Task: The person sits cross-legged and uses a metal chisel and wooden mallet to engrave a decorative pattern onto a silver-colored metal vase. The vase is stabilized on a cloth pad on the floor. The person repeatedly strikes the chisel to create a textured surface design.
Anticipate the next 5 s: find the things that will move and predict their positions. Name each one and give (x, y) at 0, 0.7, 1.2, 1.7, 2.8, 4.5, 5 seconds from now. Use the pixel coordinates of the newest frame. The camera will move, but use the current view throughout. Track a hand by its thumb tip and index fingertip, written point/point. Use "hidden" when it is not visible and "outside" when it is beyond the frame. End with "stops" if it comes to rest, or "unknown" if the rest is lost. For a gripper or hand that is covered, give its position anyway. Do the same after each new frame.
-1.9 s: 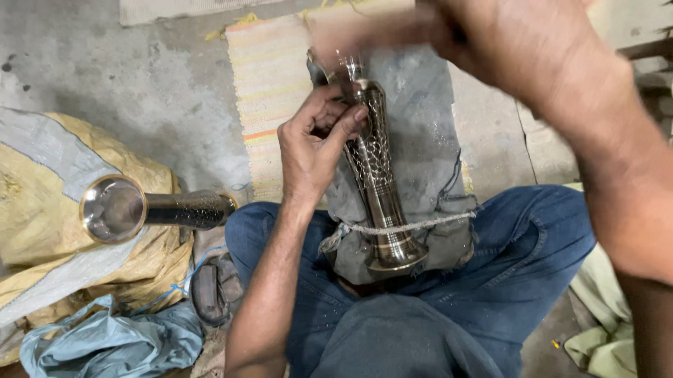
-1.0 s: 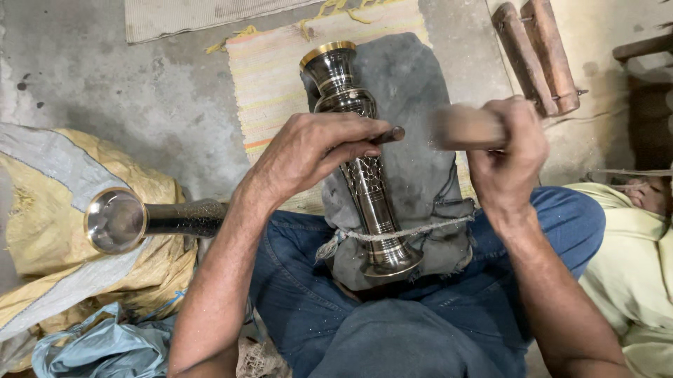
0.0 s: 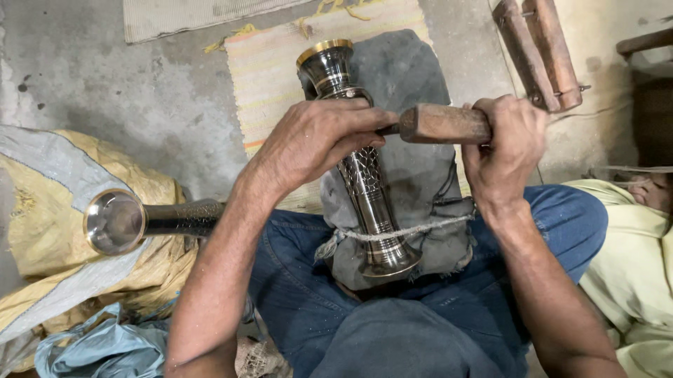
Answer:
wooden mallet: (457, 125) (399, 87) (333, 45) (381, 20) (471, 100) (378, 14) hidden
metal chisel: (385, 130) (331, 103) (312, 120) (334, 101) (374, 96) (335, 96) (319, 118)
left hand: (376, 145)/(387, 117) (344, 118)/(329, 97) (335, 126)/(319, 129) (348, 119)/(335, 97) (371, 121)/(377, 86) (349, 113)/(333, 87) (342, 121)/(324, 123)

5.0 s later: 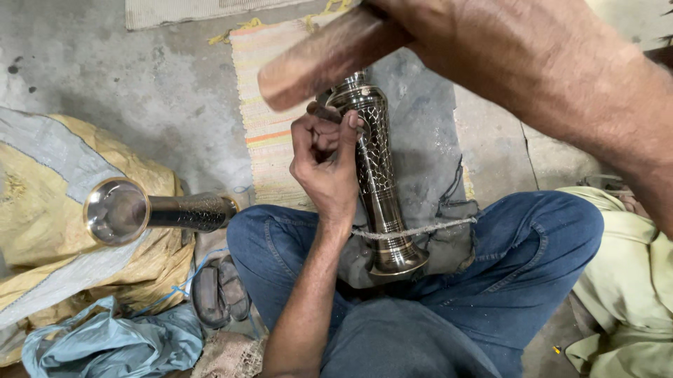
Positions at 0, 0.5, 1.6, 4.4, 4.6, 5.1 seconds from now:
wooden mallet: hidden hidden (471, 100) (407, 9) (460, 17) (433, 105)
metal chisel: (328, 114) (342, 97) (396, 94) (349, 84) (363, 78) (368, 80)
left hand: (351, 119)/(333, 120) (360, 113)/(343, 105) (386, 120)/(396, 86) (362, 102)/(347, 81) (372, 99)/(359, 73) (374, 99)/(372, 63)

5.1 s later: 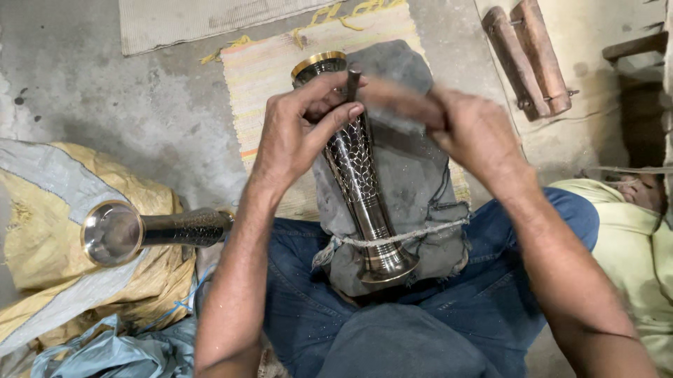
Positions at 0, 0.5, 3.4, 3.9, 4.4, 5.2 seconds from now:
wooden mallet: (421, 108) (508, 104) (305, 80) hidden hidden (356, 86)
metal chisel: (350, 89) (384, 110) (305, 125) (306, 105) (324, 94) hidden
left hand: (358, 108)/(353, 73) (369, 132)/(384, 101) (325, 124)/(313, 131) (330, 113)/(314, 96) (336, 107)/(318, 83) (373, 359)/(363, 348)
right hand: (430, 126)/(437, 98) (459, 113)/(473, 117) (334, 34)/(323, 24) unknown

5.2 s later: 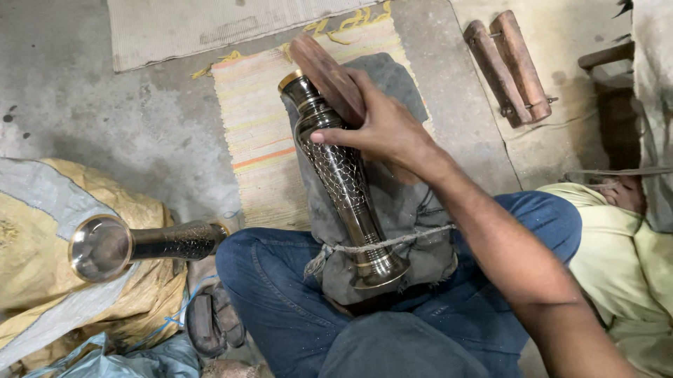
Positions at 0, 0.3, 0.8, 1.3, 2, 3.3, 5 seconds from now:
wooden mallet: (345, 97) (333, 95) (345, 101) (413, 118) (422, 119) (431, 136) (375, 39)
metal chisel: hidden hidden (294, 155) (342, 88) (357, 94) (364, 96) (309, 94)
left hand: (369, 369)/(359, 357) (358, 339)/(356, 325) (302, 182)/(292, 160) (350, 114)/(341, 82) (353, 120)/(350, 89) (356, 120)/(361, 86) (324, 107)/(303, 91)
right hand: (321, 142)/(345, 70) (310, 146)/(335, 67) (331, 140)/(347, 86) (412, 150)/(425, 109) (413, 142)/(427, 120) (419, 149)/(435, 129) (401, 59)/(405, 32)

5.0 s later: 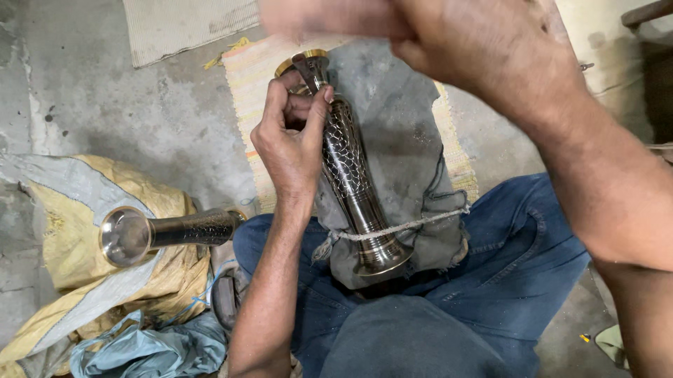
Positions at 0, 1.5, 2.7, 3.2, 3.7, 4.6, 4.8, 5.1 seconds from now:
wooden mallet: (373, 17) (457, 98) (428, 35) (365, 26) (289, 54) (344, 78) (338, 76) (408, 70)
metal chisel: (310, 80) (373, 83) (335, 69) (308, 86) (290, 118) (282, 179) (309, 125) (351, 85)
left hand: (326, 92)/(304, 77) (363, 108)/(369, 73) (341, 92)/(331, 63) (321, 94)/(302, 73) (312, 114)/(293, 121) (296, 177)/(289, 176) (326, 132)/(310, 110) (356, 114)/(348, 78)
right hand: (402, 36)/(405, 6) (436, 113)/(457, 97) (428, 68)/(440, 43) (388, 27)/(395, 15) (339, 21)/(324, 19) (333, 129)/(332, 43) (329, 109)/(339, 40) (402, 104)/(420, 63)

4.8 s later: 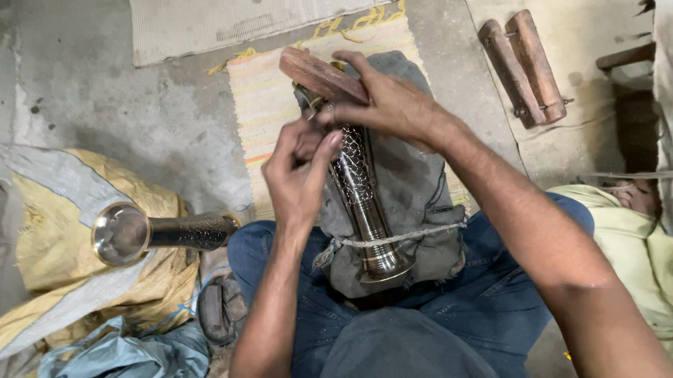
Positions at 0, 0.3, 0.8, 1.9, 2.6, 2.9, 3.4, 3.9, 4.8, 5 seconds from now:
wooden mallet: (345, 90) (411, 90) (449, 121) (334, 80) (392, 103) (332, 112) (373, 95) (354, 95) (424, 129) (463, 136)
metal chisel: (316, 134) (360, 99) (384, 116) (307, 132) (278, 185) (267, 205) (281, 215) (290, 183) (368, 136) (379, 133)
left hand: (332, 141)/(317, 120) (363, 127)/(357, 92) (376, 135)/(382, 108) (328, 133)/(313, 137) (323, 164)/(298, 158) (275, 196)/(260, 201) (292, 208)/(284, 208) (301, 180)/(295, 169) (367, 153)/(371, 125) (369, 154)/(378, 126)
right hand: (335, 120)/(347, 57) (404, 121)/(422, 84) (445, 127)/(465, 114) (367, 53)/(364, 37) (375, 101)/(381, 93) (317, 155)/(325, 56) (356, 131)/(353, 63) (329, 130)/(342, 62) (426, 154)/(433, 113) (447, 149)/(462, 125)

